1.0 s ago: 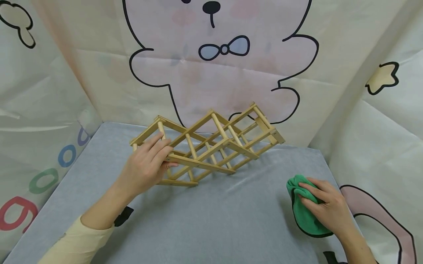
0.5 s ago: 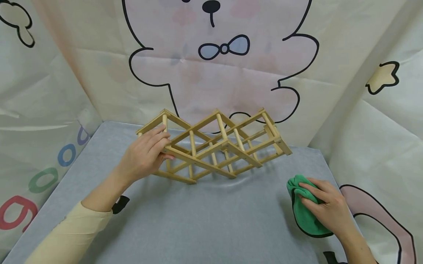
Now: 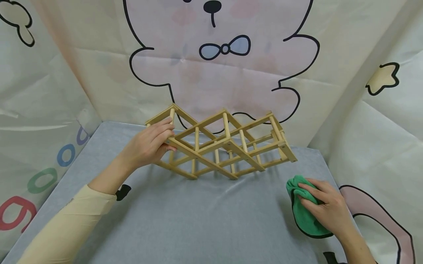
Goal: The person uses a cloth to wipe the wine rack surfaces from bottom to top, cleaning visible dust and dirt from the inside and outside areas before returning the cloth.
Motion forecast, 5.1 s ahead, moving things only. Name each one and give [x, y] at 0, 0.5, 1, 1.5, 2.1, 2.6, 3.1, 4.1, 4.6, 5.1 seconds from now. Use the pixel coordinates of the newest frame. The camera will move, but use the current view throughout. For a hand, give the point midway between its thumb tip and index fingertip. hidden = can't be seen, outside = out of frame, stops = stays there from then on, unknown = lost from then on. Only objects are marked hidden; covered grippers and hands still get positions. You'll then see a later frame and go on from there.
green cleaning cloth: [306, 207] [304, 206] [302, 206] [297, 204] [278, 200] [256, 197] [247, 196] [231, 191] [223, 189] [215, 191]
left hand: [177, 142] [178, 141] [159, 142] [152, 147] stops
right hand: [303, 193] [302, 193] [300, 193] [294, 192] [273, 191] [249, 191] [240, 190] [223, 185] [214, 184] [204, 185]

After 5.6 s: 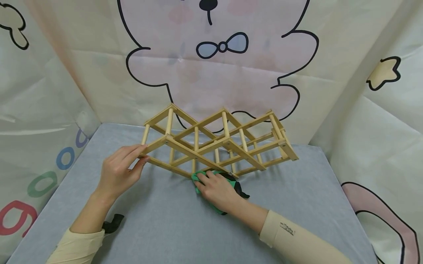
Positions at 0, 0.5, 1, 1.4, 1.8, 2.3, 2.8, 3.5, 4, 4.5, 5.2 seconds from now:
green cleaning cloth: [211, 188] [206, 187] [192, 183] [186, 181] [194, 179] [201, 182] [214, 183] [232, 189] [246, 182] [256, 181] [270, 188]
right hand: [199, 187] [191, 185] [177, 183] [171, 179] [180, 172] [191, 172] [204, 174] [224, 178] [238, 171] [250, 170] [265, 177]

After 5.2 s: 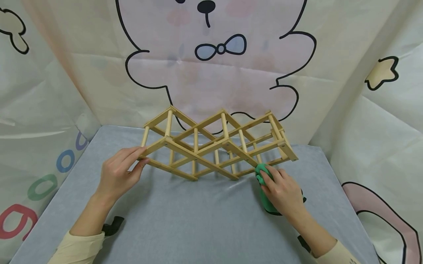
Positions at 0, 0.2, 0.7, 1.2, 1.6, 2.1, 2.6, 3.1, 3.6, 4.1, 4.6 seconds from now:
green cleaning cloth: [270, 189] [274, 190] [279, 189] [291, 187] [300, 183] [291, 174] [283, 170] [270, 172] [260, 179] [253, 174] [242, 169]
right hand: [264, 178] [269, 179] [275, 177] [288, 172] [300, 168] [292, 162] [284, 156] [269, 158] [256, 166] [249, 164] [238, 159]

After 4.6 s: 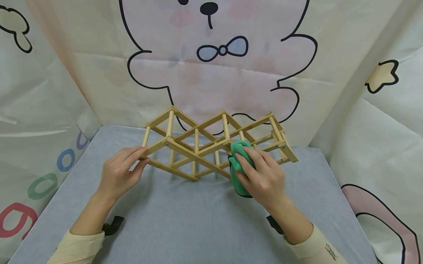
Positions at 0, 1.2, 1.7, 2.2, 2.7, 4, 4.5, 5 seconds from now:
green cleaning cloth: [243, 169] [209, 181] [196, 174] [177, 166] [184, 170] [218, 174] [229, 172] [231, 174]
right hand: [239, 159] [198, 174] [186, 166] [167, 156] [173, 162] [210, 166] [223, 159] [228, 160]

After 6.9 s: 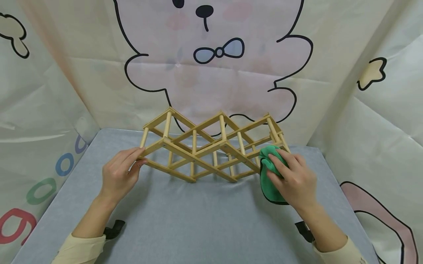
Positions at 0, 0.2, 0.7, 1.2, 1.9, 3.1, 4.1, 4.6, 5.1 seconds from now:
green cleaning cloth: [274, 175] [282, 172] [306, 144] [297, 131] [284, 136] [283, 135] [252, 116] [240, 131] [242, 134]
right hand: [273, 160] [283, 157] [310, 128] [294, 120] [282, 125] [281, 123] [246, 101] [232, 117] [237, 123]

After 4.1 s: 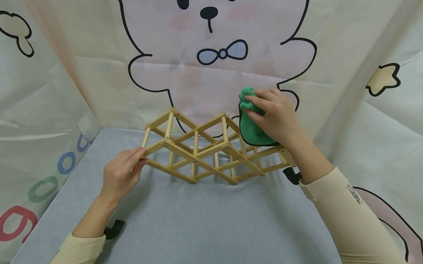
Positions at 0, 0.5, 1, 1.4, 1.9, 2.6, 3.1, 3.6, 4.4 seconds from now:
green cleaning cloth: [254, 118] [242, 133] [244, 136] [243, 136] [239, 135] [232, 105] [202, 111] [190, 126] [193, 132]
right hand: [249, 103] [234, 119] [239, 125] [238, 126] [232, 122] [224, 88] [193, 95] [181, 112] [184, 119]

